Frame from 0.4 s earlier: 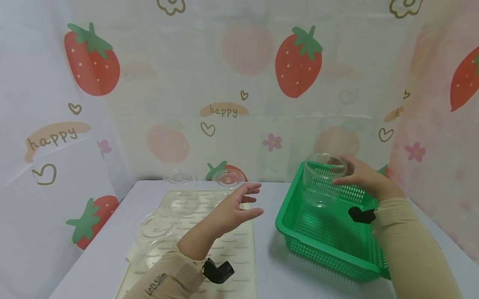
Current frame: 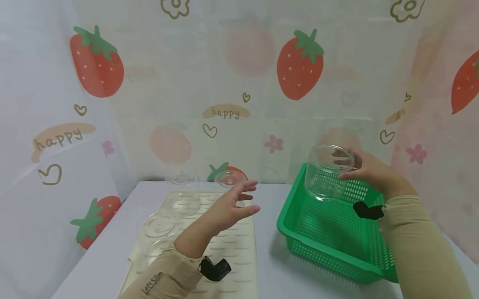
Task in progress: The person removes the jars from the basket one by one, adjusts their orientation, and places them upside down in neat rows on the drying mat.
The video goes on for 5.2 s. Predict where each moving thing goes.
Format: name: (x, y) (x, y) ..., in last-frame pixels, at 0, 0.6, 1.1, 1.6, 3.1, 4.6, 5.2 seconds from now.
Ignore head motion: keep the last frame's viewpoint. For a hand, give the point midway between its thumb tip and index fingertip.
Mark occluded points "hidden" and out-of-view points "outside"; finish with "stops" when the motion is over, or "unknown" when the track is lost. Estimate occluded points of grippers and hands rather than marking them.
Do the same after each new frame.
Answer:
clear plastic jar: (329, 173) (307, 169) (286, 170) (268, 175) (251, 182) (241, 200) (239, 206)
left hand: (255, 191) (247, 190) (240, 189) (238, 186) (226, 181) (220, 190) (225, 193)
right hand: (326, 163) (308, 161) (291, 162) (277, 166) (265, 170) (248, 173) (235, 193)

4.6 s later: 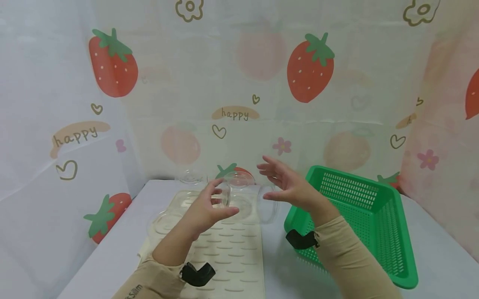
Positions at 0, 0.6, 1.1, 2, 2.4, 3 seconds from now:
clear plastic jar: (249, 200) (247, 206) (247, 214) (239, 209) (230, 230) (228, 254)
left hand: (229, 190) (234, 193) (239, 197) (215, 188) (197, 186) (193, 190)
right hand: (257, 174) (244, 193) (243, 207) (241, 197) (232, 214) (230, 235)

